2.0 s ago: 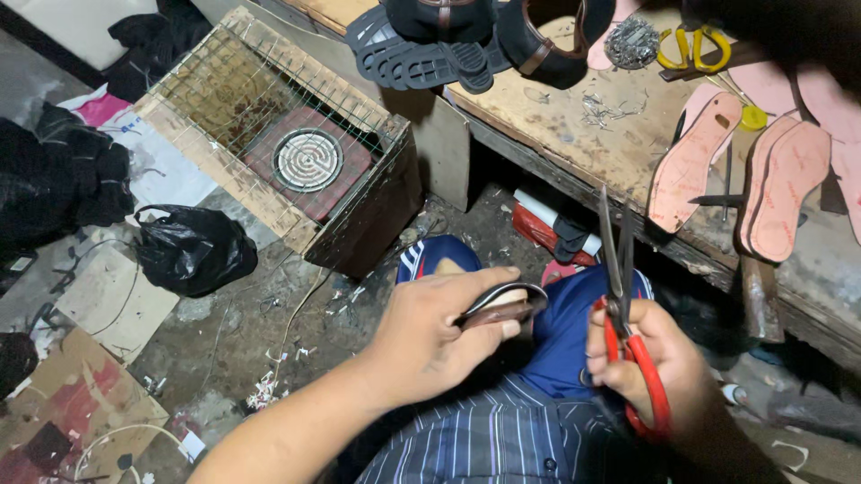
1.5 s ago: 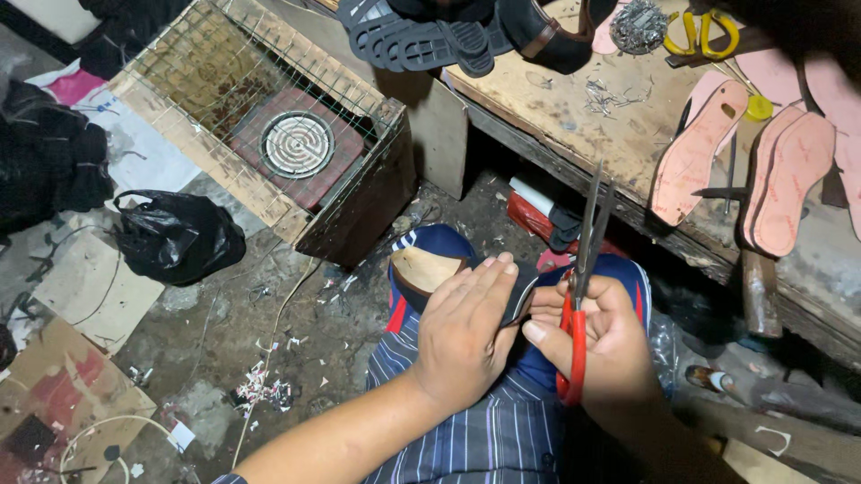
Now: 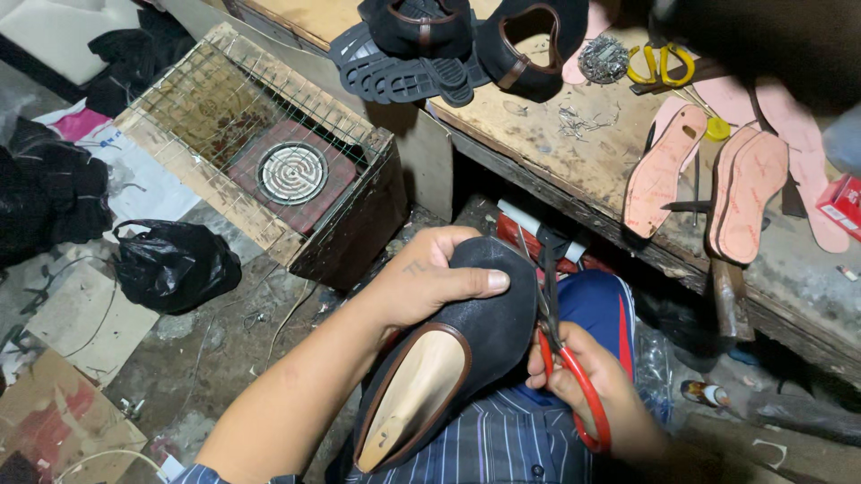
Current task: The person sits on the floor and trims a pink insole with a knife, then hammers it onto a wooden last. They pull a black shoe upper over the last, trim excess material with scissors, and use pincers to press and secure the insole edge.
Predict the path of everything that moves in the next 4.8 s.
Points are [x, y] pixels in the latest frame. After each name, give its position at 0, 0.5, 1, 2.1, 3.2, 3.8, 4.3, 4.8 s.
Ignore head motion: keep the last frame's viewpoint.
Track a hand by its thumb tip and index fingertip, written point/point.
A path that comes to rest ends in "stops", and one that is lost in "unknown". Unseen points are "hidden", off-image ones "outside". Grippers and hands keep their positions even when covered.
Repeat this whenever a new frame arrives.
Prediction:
black shoe on wooden last: [451, 347] [452, 350] [442, 351] [436, 355] [434, 350] [435, 354] [433, 362] [467, 321]
red-handled scissors: [552, 333] [559, 336] [569, 349] [576, 361] [578, 359] [580, 360] [582, 362] [569, 327]
left hand: [501, 284]/[507, 274] [506, 293]/[514, 282] [505, 306]/[511, 293] [505, 328]/[509, 312] [500, 321]/[501, 304] [508, 336]/[506, 316] [506, 353]/[509, 333] [501, 255]/[513, 245]
right hand: [551, 375]/[535, 347] [565, 369]/[539, 346] [576, 390]/[555, 360] [587, 407]/[571, 379] [595, 398]/[581, 378] [594, 390]/[585, 381] [603, 394]/[591, 383] [570, 365]/[546, 336]

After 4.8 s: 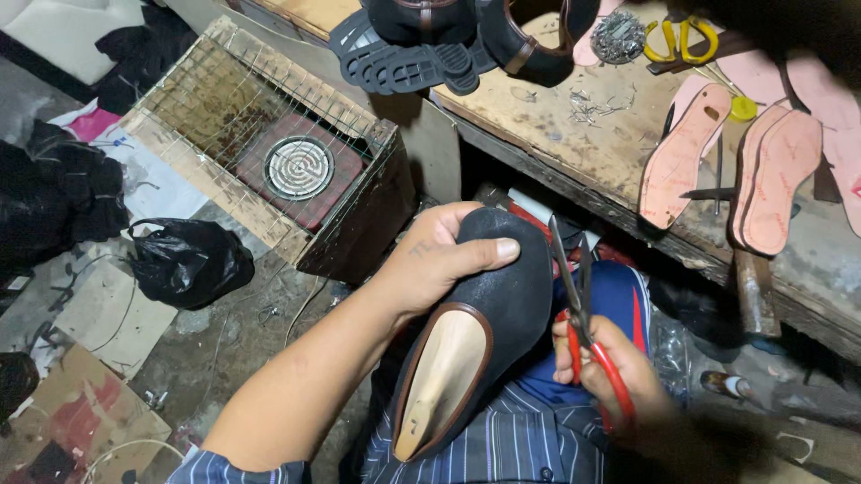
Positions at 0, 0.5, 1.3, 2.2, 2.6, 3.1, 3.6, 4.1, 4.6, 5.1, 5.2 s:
black shoe on wooden last: [474, 323] [477, 324] [473, 325] [461, 290] [482, 298] [452, 285] [462, 300] [477, 303] [440, 246] [493, 282] [492, 294]
red-handled scissors: [581, 328] [562, 331] [561, 323] [819, 229] [770, 240] stops
metal pincers with grey handles: hidden hidden hidden [594, 384] hidden hidden hidden hidden [611, 384] [639, 368] [601, 383]
left hand: [509, 253]/[521, 242] [508, 249]/[525, 237] [504, 249]/[516, 239] [496, 256]/[490, 232] [504, 290]/[511, 259] [467, 302]/[446, 253] [477, 322]/[487, 286] [488, 319]/[500, 264] [449, 236]/[451, 197] [515, 297]/[516, 249] [527, 313]/[533, 269]
right hand: [584, 363]/[559, 332] [565, 356]/[543, 348] [572, 353]/[539, 337] [783, 253]/[813, 239] [528, 313]/[540, 259] [478, 325]/[488, 277] [511, 302]/[506, 265] [503, 258]/[508, 250] [597, 390]/[613, 356] [612, 421]/[610, 350] [593, 427]/[575, 353]

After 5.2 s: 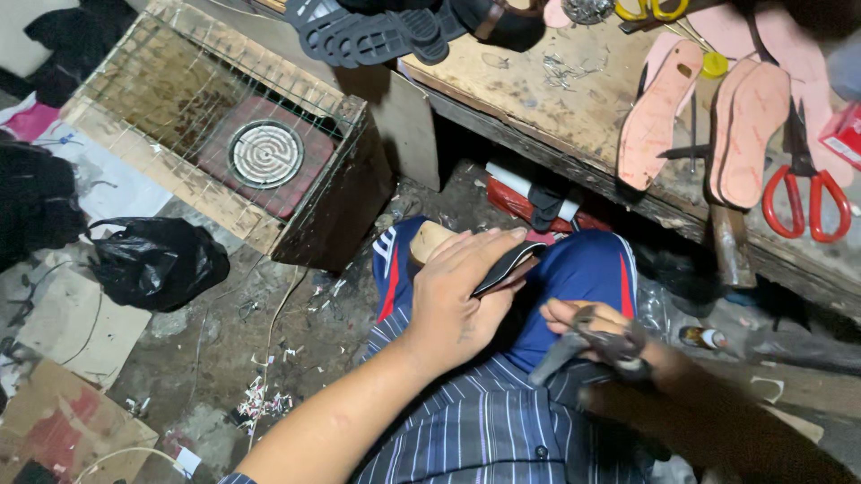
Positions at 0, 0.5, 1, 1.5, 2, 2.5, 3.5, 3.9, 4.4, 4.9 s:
black shoe on wooden last: [478, 263] [471, 293] [472, 285] [455, 218] [437, 214] [414, 245] [493, 315] [523, 321] [522, 320] [524, 306]
metal pincers with grey handles: [592, 344] [585, 350] [575, 331] [487, 238] [459, 242] [437, 283] [615, 402] stops
wooden-handled hammer: [727, 221] [727, 221] [727, 221] [727, 221] [727, 221] [727, 221] [727, 218] [657, 288] [672, 293] [673, 284]
left hand: [514, 280]/[518, 234] [523, 339]/[548, 301] [521, 318]/[535, 279] [449, 220]/[453, 175] [421, 213]/[423, 182] [412, 237]/[404, 216] [515, 257]/[514, 222] [572, 273]/[571, 264] [559, 280]/[572, 275] [553, 261]/[566, 248]
right hand: [585, 388]/[564, 317] [578, 388]/[579, 371] [551, 352]/[573, 339] [472, 243]/[494, 225] [471, 275]/[487, 252] [452, 303]/[464, 282] [708, 242]/[727, 247] [631, 345]/[650, 322] [654, 345]/[681, 326] [648, 340]/[663, 350]

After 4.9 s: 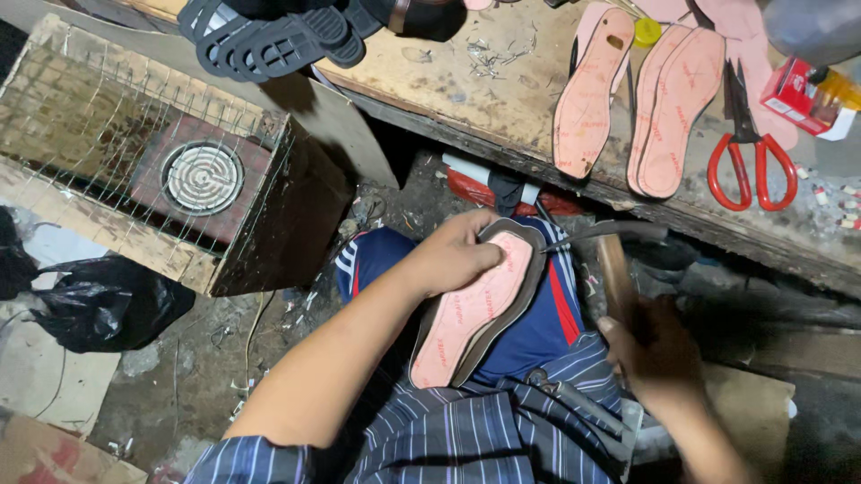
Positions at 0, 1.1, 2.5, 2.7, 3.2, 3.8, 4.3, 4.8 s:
black shoe on wooden last: [478, 304] [360, 248] [396, 242] [438, 301] [452, 302] [447, 302] [449, 299] [448, 294]
metal pincers with grey handles: [579, 403] [571, 337] [410, 281] [459, 282] [469, 277] [466, 316] [517, 378] [517, 378]
wooden-handled hammer: [613, 269] [684, 158] [684, 158] [684, 158] [684, 158] [684, 158] [690, 147] [512, 223]
left hand: [501, 254]/[513, 237] [349, 248]/[344, 204] [391, 243]/[386, 206] [432, 248]/[442, 225] [450, 258]/[461, 237] [448, 242]/[447, 234] [448, 236]/[449, 227] [447, 235]/[447, 223]
right hand: [607, 321]/[623, 328] [576, 356]/[570, 323] [435, 279]/[454, 257] [469, 290]/[492, 266] [477, 308]/[498, 289] [478, 337]/[493, 323] [680, 199]/[718, 187] [523, 267]/[534, 246]

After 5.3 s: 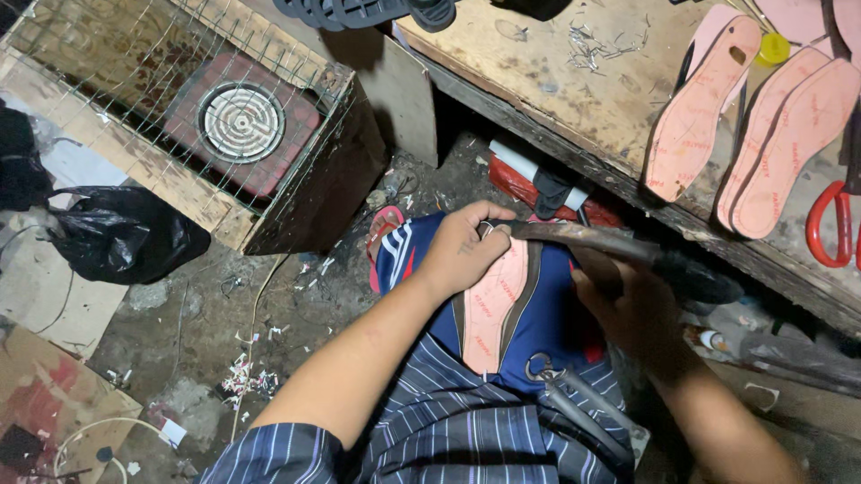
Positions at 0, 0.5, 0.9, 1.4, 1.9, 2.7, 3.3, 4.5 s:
black shoe on wooden last: [492, 296] [494, 297] [493, 296] [493, 294] [496, 294] [497, 296] [520, 304] [493, 323]
wooden-handled hammer: [599, 263] [588, 259] [585, 252] [572, 255] [649, 248] [824, 166] [819, 207] [819, 207]
left hand: [508, 234]/[513, 222] [495, 246]/[514, 222] [497, 244]/[514, 222] [495, 244]/[511, 218] [494, 241]/[509, 215] [502, 266]/[500, 230] [464, 234]/[485, 222] [448, 268]/[459, 270]
right hand: [576, 280]/[590, 256] [589, 279]/[594, 259] [585, 276]/[602, 264] [585, 273]/[596, 260] [591, 279]/[608, 270] [801, 220]/[841, 211] [550, 339]/[546, 322] [542, 280]/[533, 276]

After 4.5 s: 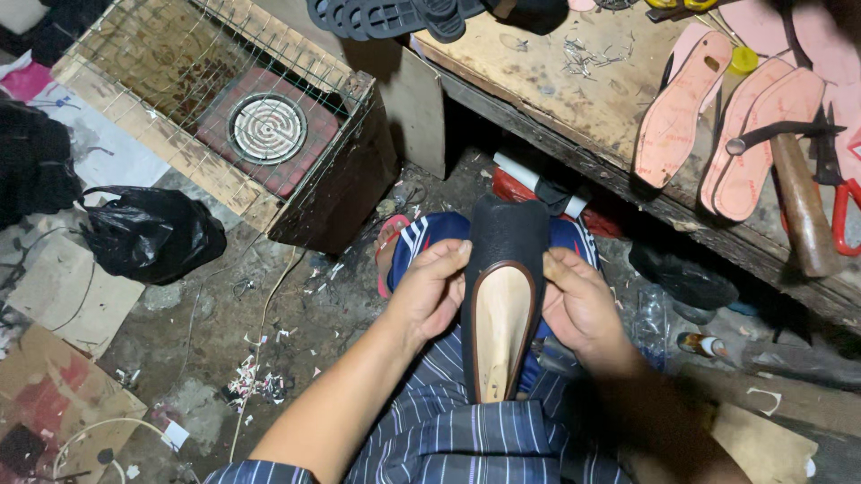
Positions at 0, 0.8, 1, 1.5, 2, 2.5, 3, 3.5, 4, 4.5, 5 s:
black shoe on wooden last: [503, 298] [513, 285] [505, 248] [501, 281] [499, 289] [509, 267] [510, 268] [508, 267] [528, 268] [556, 246] [537, 263]
metal pincers with grey handles: [554, 360] [554, 360] [562, 373] [601, 317] [584, 323] [568, 281] [569, 286] [558, 272] [603, 309] [603, 339] [623, 348]
left hand: [463, 245]/[472, 248] [526, 247]/[521, 220] [546, 278]/[534, 217] [536, 302]/[548, 276] [539, 313]/[549, 284] [528, 265]/[537, 240] [545, 262]/[546, 239] [537, 274]/[539, 240] [550, 279]/[564, 229] [572, 270]/[575, 205] [554, 275]/[562, 239]
right hand: [549, 260]/[540, 256] [546, 352]/[547, 316] [544, 392]/[559, 346] [581, 330]/[589, 312] [569, 338]/[588, 327] [552, 295]/[574, 282] [556, 311]/[572, 297] [548, 297]/[564, 284] [575, 328]/[577, 301] [606, 333]/[562, 300] [594, 343]/[573, 331]

